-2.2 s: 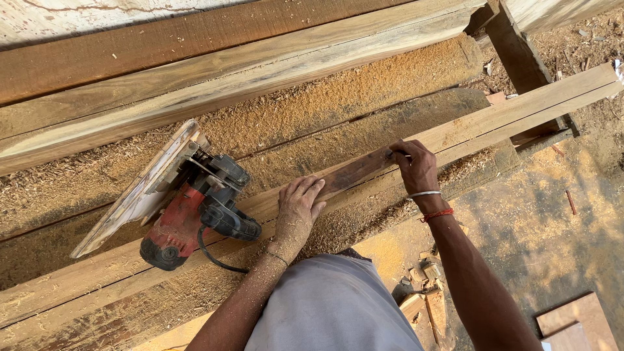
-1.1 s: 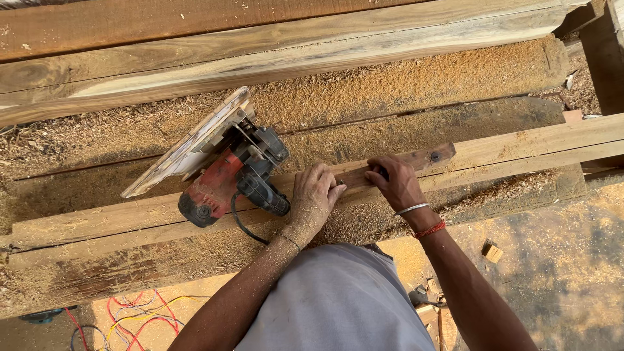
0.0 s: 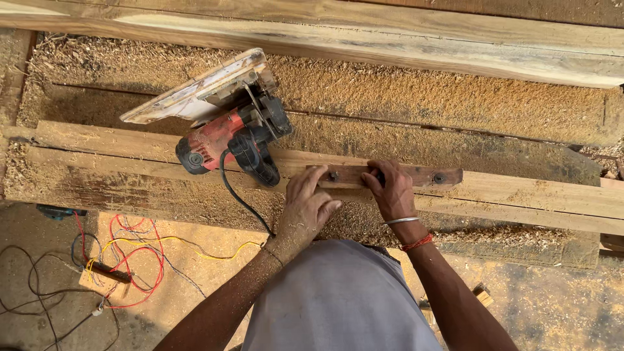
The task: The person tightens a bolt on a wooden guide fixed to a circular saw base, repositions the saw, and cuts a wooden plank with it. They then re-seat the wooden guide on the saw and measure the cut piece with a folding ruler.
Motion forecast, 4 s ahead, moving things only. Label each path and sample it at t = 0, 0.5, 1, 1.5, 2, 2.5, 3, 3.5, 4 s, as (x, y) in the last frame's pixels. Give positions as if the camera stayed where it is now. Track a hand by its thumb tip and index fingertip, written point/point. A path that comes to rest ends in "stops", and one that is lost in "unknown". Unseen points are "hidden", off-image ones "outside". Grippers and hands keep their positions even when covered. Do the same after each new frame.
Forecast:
left hand: (340, 204)/(327, 199) (346, 198)/(331, 192) (346, 190)/(335, 181) (344, 197)/(332, 182) (347, 205)/(333, 200) (347, 199)/(333, 193) (345, 193)/(332, 166) (345, 188)/(342, 166) (336, 165)/(330, 170)

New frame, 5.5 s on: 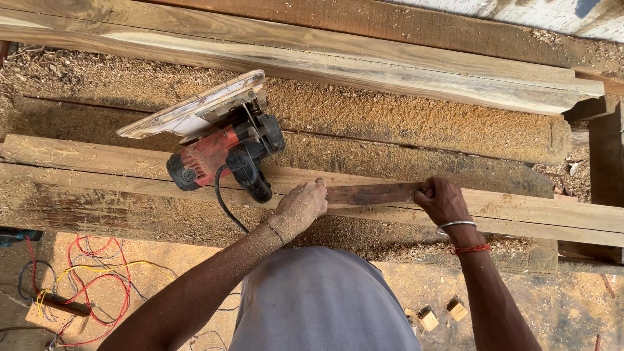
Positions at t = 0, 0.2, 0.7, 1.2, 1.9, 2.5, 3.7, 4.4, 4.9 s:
dark wooden guide strip with bolts: (374, 194) (372, 194) (370, 195) (374, 195) (372, 197) (372, 197) (375, 191) (365, 174) (211, 154)
left hand: (321, 201)/(313, 192) (324, 203)/(313, 193) (321, 204)/(315, 190) (313, 199)/(319, 182) (313, 206)/(319, 187) (317, 203)/(315, 190) (325, 178)/(333, 193) (318, 213)/(328, 202) (188, 137)/(231, 176)
right hand: (419, 194)/(426, 198) (418, 195)/(422, 196) (417, 195)/(422, 190) (418, 194)/(424, 191) (418, 199)/(422, 194) (419, 195)/(425, 194) (371, 186)/(374, 177) (380, 214)/(379, 180) (244, 158)/(223, 92)

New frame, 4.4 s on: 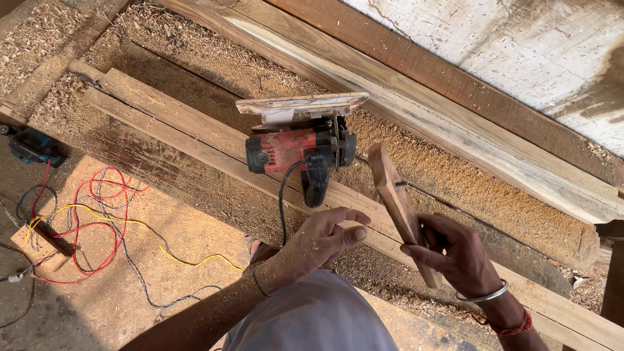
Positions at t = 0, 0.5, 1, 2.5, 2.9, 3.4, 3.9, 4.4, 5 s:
dark wooden guide strip with bolts: (403, 213) (304, 143) (296, 119) (260, 179) (256, 168) (291, 155) (260, 184) (248, 176) (235, 190)
red and black circular saw with plywood base: (302, 142) (302, 142) (329, 170) (294, 180) (288, 172) (320, 160) (305, 184) (293, 191) (277, 236)
left hand: (362, 231)/(364, 225) (292, 123)/(312, 168) (300, 92)/(274, 119) (244, 165)/(258, 197) (245, 157)/(238, 194) (284, 144)/(269, 178) (252, 167)/(254, 189) (245, 167)/(249, 181) (232, 188)/(238, 203)
right hand: (407, 254)/(413, 223) (327, 157)/(341, 96) (389, 117)/(379, 147) (309, 174)/(327, 205) (301, 164)/(317, 193) (328, 148)/(345, 177) (257, 208)/(283, 226) (231, 218)/(253, 227) (360, 139)/(356, 148)

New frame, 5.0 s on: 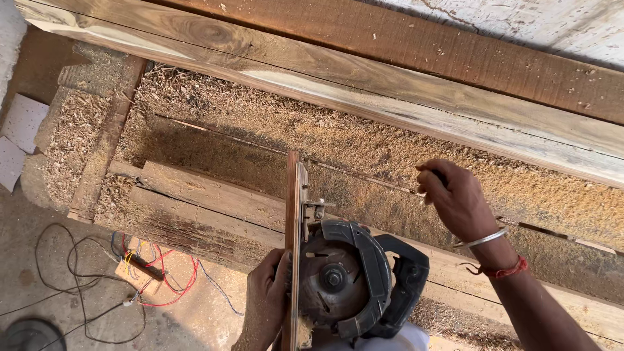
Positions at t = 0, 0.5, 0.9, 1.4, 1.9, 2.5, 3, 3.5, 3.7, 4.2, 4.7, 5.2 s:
dark wooden guide strip with bolts: (291, 249) (299, 258) (300, 257) (292, 253) (294, 254) (294, 255) (299, 252) (308, 248) stops
red and black circular saw with plywood base: (339, 275) (350, 294) (350, 288) (342, 275) (344, 275) (345, 279) (350, 268) (358, 257) (360, 255) stops
small nut with wooden washer: hidden (352, 169) (355, 166) (333, 172) (330, 177) (319, 179) (318, 171) (329, 166) hidden hidden hidden hidden
left hand: (287, 252)/(296, 259) (295, 267)/(300, 272) (296, 259)/(301, 272) (289, 253)/(299, 259) (291, 251)/(301, 261) (292, 254)/(300, 264) (298, 246)/(302, 258) (306, 239)/(308, 247) (307, 238)/(310, 249) (308, 236)/(311, 246) (310, 238)/(312, 253) (311, 238)/(313, 251)
right hand: (419, 172)/(414, 177) (361, 170)/(348, 171) (361, 170)/(351, 175) (337, 178)/(332, 174) (330, 187)/(331, 184) (323, 187)/(318, 181) (323, 180)/(319, 177) (329, 177)/(326, 175) (329, 176)/(324, 171) (344, 162)/(342, 164) (345, 168)/(336, 161) (336, 178)/(330, 171)

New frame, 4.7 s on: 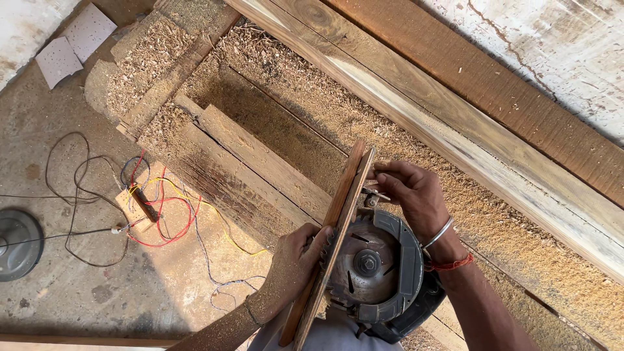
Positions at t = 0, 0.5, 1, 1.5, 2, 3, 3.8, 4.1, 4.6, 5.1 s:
right hand: (383, 177)/(376, 169) (370, 184)/(366, 176) (370, 180)/(367, 177) (368, 177)/(366, 178) (369, 181)/(361, 178) (368, 174)/(362, 189) (371, 173)/(363, 184) (387, 163)/(367, 184) (371, 176)/(365, 187) (379, 170)/(367, 185)

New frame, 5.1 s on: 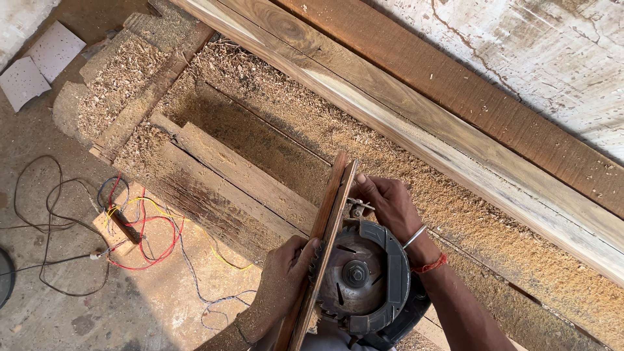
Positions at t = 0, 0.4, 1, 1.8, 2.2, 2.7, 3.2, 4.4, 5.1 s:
dark wooden guide strip with bolts: (311, 253) (308, 253) (305, 252) (307, 250) (307, 251) (307, 250) (309, 246) (377, 220) (415, 177)
red and black circular saw with plywood base: (358, 274) (354, 274) (351, 274) (352, 274) (353, 273) (353, 273) (357, 266) (413, 225) (391, 214)
left hand: (316, 240)/(310, 256) (313, 239)/(309, 254) (309, 240)/(307, 255) (309, 240)/(305, 258) (310, 239)/(307, 256) (310, 240)/(308, 254) (311, 234)/(307, 255) (368, 216)/(367, 199) (426, 164)/(408, 170)
right hand: (362, 177)/(352, 192) (349, 182)/(345, 202) (356, 178)/(353, 205) (357, 175)/(349, 193) (349, 182)/(350, 205) (348, 185)/(346, 195) (364, 181)/(354, 192) (420, 261)/(405, 258) (415, 249)/(391, 253)

